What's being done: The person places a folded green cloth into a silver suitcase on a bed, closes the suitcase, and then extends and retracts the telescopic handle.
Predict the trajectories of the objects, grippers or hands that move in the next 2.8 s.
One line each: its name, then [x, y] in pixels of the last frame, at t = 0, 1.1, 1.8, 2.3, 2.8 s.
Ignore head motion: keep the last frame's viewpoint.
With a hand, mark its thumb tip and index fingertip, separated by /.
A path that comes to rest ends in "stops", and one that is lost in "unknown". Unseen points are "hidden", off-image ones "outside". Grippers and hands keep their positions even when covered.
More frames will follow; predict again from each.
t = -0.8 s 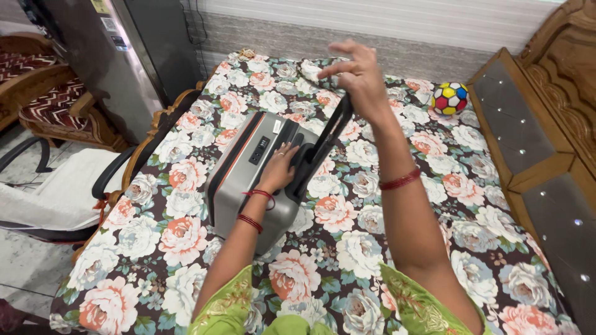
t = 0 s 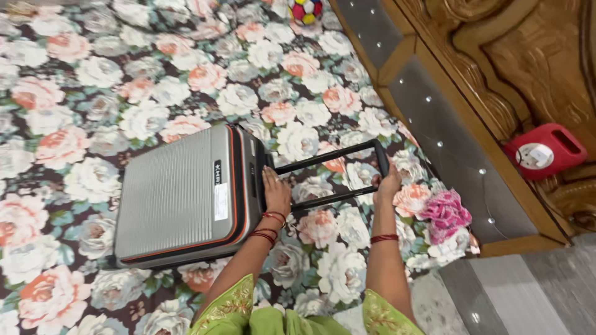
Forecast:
silver suitcase with telescopic handle: [189, 197] [198, 209] [211, 218] [215, 218] [207, 224]
left hand: [284, 186]/[276, 179] [291, 210]/[283, 204] [189, 186]/[161, 178] [141, 221]/[128, 234] [137, 224]/[128, 237]
right hand: [395, 163]/[384, 155] [381, 196]/[365, 204] [366, 218]/[371, 216] [363, 216]/[374, 214] [315, 200]/[315, 190]

